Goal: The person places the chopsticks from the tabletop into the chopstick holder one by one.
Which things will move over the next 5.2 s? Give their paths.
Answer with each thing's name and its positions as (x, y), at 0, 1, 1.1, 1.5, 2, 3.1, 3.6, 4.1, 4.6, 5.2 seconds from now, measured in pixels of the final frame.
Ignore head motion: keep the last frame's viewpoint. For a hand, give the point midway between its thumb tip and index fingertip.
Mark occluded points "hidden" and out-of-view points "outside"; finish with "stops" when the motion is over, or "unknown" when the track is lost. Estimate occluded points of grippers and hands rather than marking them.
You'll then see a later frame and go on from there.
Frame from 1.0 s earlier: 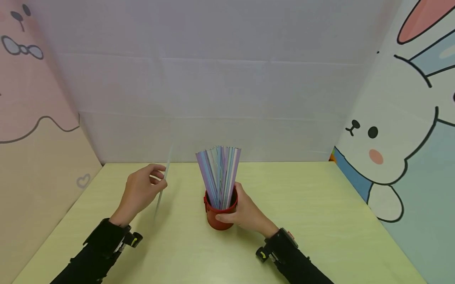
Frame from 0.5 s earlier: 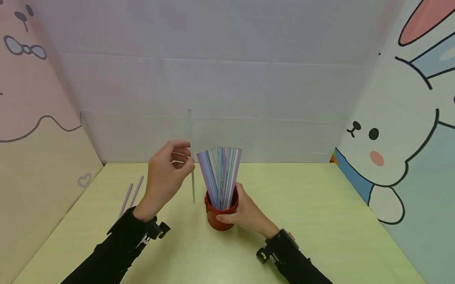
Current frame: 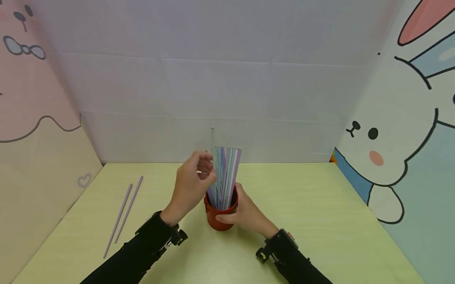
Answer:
pale green chopstick: (215, 170) (217, 185) (217, 185) hidden hidden hidden hidden hidden hidden hidden
purple chopstick: (129, 209) (129, 209) (129, 209) (129, 209) (129, 209) (133, 207) (151, 191) (182, 159) (214, 157) (226, 177)
left hand: (212, 166) (215, 183) (214, 182) (195, 171) (149, 178) (135, 202) (153, 180) (176, 152) (207, 154) (221, 175)

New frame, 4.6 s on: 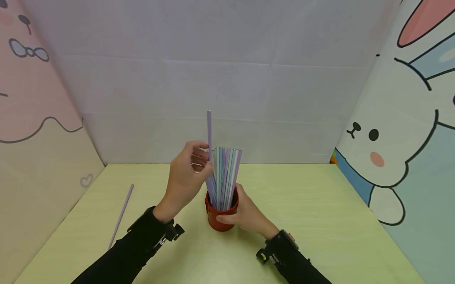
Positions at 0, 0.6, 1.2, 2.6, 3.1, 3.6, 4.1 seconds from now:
purple chopstick: (211, 158) (224, 178) (221, 188) hidden hidden hidden hidden
purple chopstick: (119, 221) (119, 221) (119, 221) (119, 221) (124, 216) (123, 215) (138, 203)
left hand: (208, 155) (221, 176) (219, 184) (137, 186) (124, 201) (128, 203) (154, 179)

